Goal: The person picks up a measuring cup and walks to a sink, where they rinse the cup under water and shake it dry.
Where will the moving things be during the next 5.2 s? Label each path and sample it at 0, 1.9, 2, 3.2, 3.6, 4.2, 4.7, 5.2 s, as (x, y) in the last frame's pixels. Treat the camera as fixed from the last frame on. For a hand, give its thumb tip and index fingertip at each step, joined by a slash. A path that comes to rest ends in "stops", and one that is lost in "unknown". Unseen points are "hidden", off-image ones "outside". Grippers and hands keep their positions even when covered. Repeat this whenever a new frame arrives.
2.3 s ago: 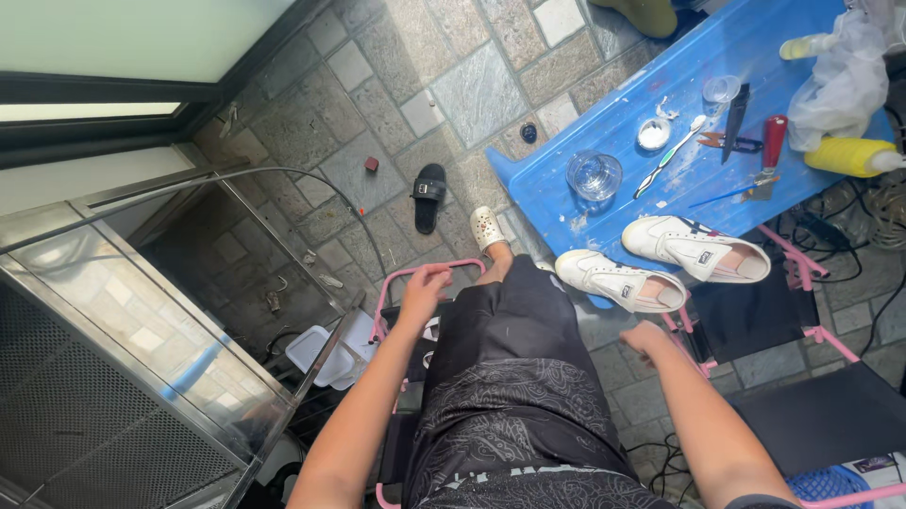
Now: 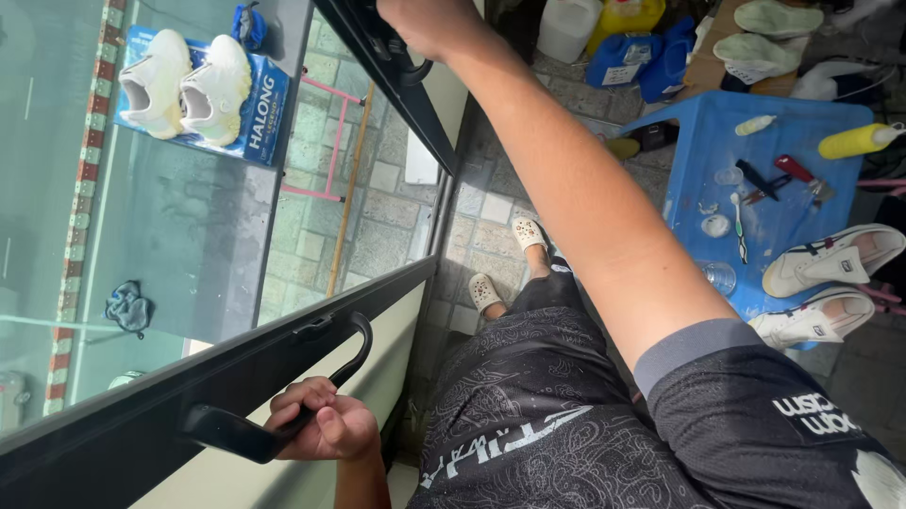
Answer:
small clear plastic measuring cup: (729, 177) (728, 175) (727, 174) outside outside outside outside outside
black-framed glass door with frosted panel: (276, 389) (457, 197) (457, 197) (457, 197) hidden hidden hidden hidden
black-framed glass door with frosted panel: (422, 78) outside outside outside hidden hidden hidden hidden
right hand: outside/(396, 21) (724, 171)/(753, 164) (725, 172)/(753, 165) outside outside outside outside outside

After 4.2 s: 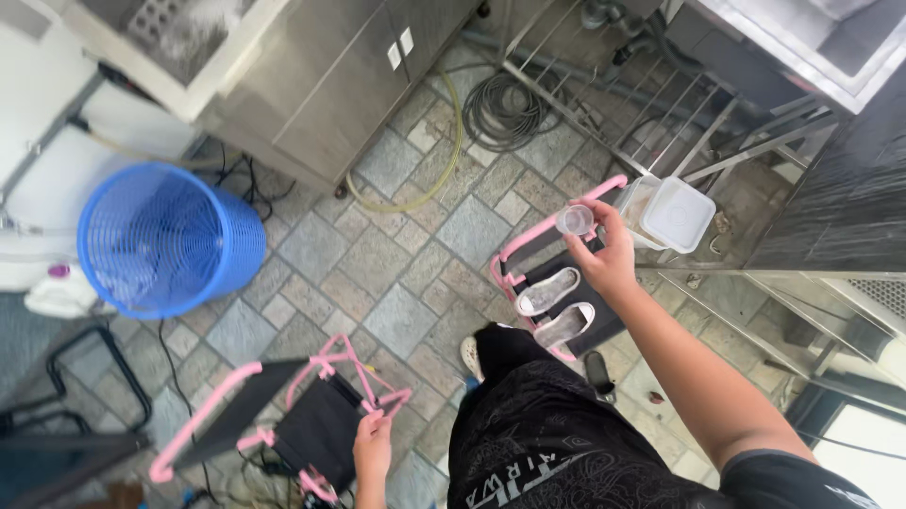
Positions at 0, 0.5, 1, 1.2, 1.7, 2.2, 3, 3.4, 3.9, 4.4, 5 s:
small clear plastic measuring cup: (575, 221) (657, 30) outside outside outside outside outside outside outside outside outside
left hand: (390, 411)/(386, 404) (338, 251)/(342, 252) (368, 112)/(366, 119) (447, 25)/(446, 25) outside outside outside outside outside outside outside
right hand: (571, 234)/(587, 202) (641, 45)/(682, 16) outside outside outside outside outside outside outside outside outside

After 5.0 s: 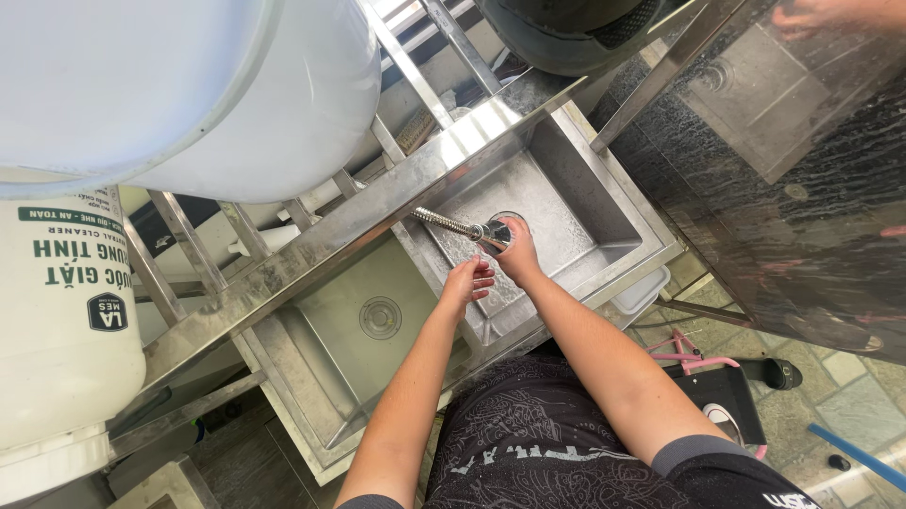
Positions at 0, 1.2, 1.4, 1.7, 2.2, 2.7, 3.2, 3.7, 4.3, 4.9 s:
small clear plastic measuring cup: (501, 236) (512, 243) (509, 244) (505, 253) (517, 246) (515, 240) (508, 250) (514, 250) (500, 245) (530, 236)
left hand: (475, 256)/(486, 266) (505, 249)/(509, 243) (501, 248)/(501, 245) (497, 253)/(499, 258) (467, 273)/(474, 273) (464, 284)/(470, 282) (482, 266)/(480, 258) (510, 264)/(511, 258) (490, 249)/(486, 242) (489, 239)/(486, 238)
right hand: (480, 241)/(494, 226) (499, 259)/(510, 228) (499, 256)/(506, 229) (495, 262)/(505, 233) (508, 257)/(515, 228) (506, 258)/(509, 226) (502, 261)/(502, 233) (518, 260)/(517, 234) (499, 257)/(500, 233) (523, 251)/(532, 233)

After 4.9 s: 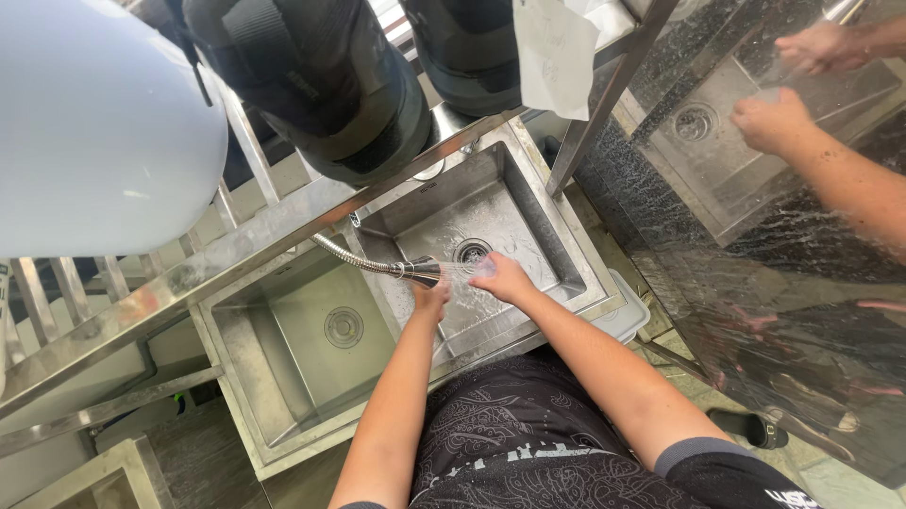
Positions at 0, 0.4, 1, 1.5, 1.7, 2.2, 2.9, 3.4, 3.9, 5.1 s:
small clear plastic measuring cup: (481, 269) (444, 268) (446, 267) (438, 270) (438, 269) (476, 240) (454, 266) (441, 272) stops
left hand: (443, 266)/(440, 265) (416, 286)/(420, 289) (435, 298)/(436, 300) (430, 300)/(433, 301) (429, 304)/(431, 305) (447, 258)/(461, 260) (428, 275)/(436, 269) (419, 278)/(424, 283) (412, 292)/(388, 283) (418, 287)/(428, 282)
right hand: (471, 282)/(484, 265) (441, 285)/(439, 262) (435, 291)/(438, 265) (421, 292)/(423, 272) (422, 291)/(424, 272) (487, 248)/(470, 225) (458, 280)/(446, 251) (435, 293)/(432, 263) (436, 263)/(436, 266) (446, 285)/(438, 257)

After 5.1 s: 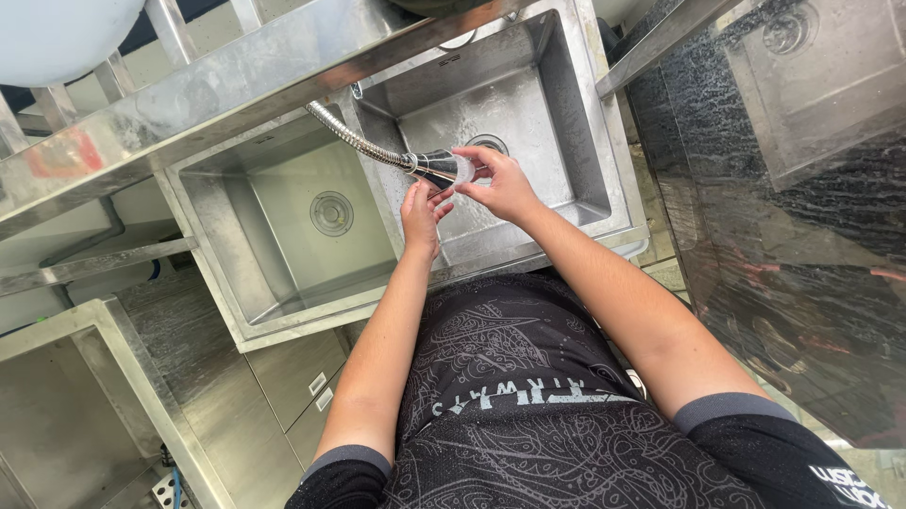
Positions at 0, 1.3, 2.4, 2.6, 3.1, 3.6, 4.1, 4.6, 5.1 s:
small clear plastic measuring cup: (462, 171) (494, 180) (480, 177) (500, 181) (509, 223) (515, 243) (543, 282) (582, 298) (566, 287)
chrome faucet lever: (355, 91) (355, 91) (342, 56) (341, 49) (340, 61) (340, 61) (340, 61) (335, 70) (307, 47)
left hand: (423, 182)/(435, 179) (456, 143)/(466, 156) (327, 47)/(338, 45) (322, 31)/(334, 33) (339, 120)/(349, 128) (355, 170)/(352, 191) (362, 191)/(363, 184) (356, 116)/(345, 72) (347, 105)/(330, 58)
right hand: (459, 187)/(455, 151) (500, 194)/(493, 165) (495, 190)/(477, 168) (504, 193)/(493, 176) (506, 228)/(510, 205) (503, 248)/(518, 228) (523, 288)/(561, 282) (562, 304)/(602, 296) (548, 296)/(583, 285)

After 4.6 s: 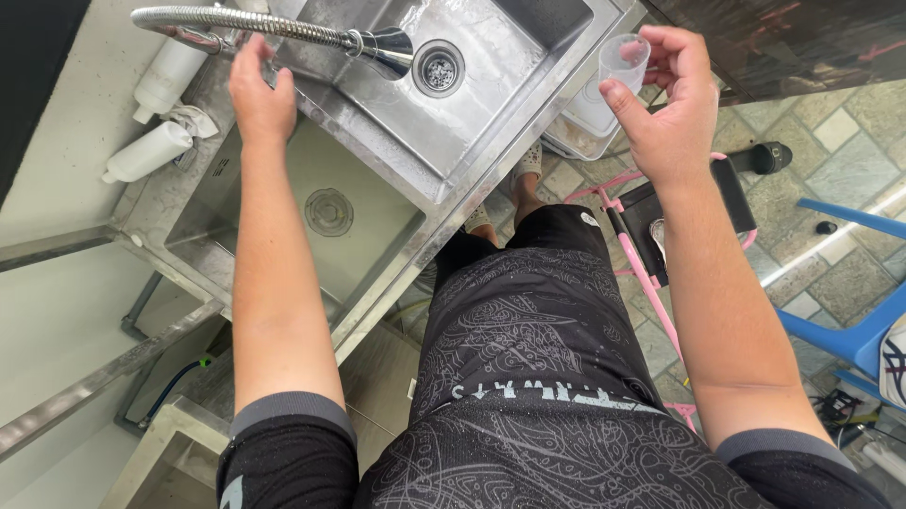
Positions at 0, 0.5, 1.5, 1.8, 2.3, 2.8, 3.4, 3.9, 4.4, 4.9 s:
small clear plastic measuring cup: (623, 64) (598, 68) (629, 470) (615, 448) (497, 66) (436, 58) (426, 70) (440, 58) stops
chrome faucet lever: (243, 42) (203, 34) (250, 46) (254, 33) stops
left hand: (289, 76)/(252, 33) (275, 72)/(229, 27) (291, 72)/(283, 50) (294, 72)/(279, 52) (308, 75)/(293, 59) (366, 110)/(364, 98) (409, 96)/(401, 79) (447, 73)/(443, 63) (445, 64)/(437, 52) (433, 59)/(436, 55)
right hand: (605, 88)/(645, 42) (583, 95)/(615, 48) (635, 493)/(660, 475) (623, 475)/(667, 458) (484, 89)/(491, 38) (430, 84)/(429, 42) (422, 89)/(420, 46) (449, 74)/(443, 38) stops

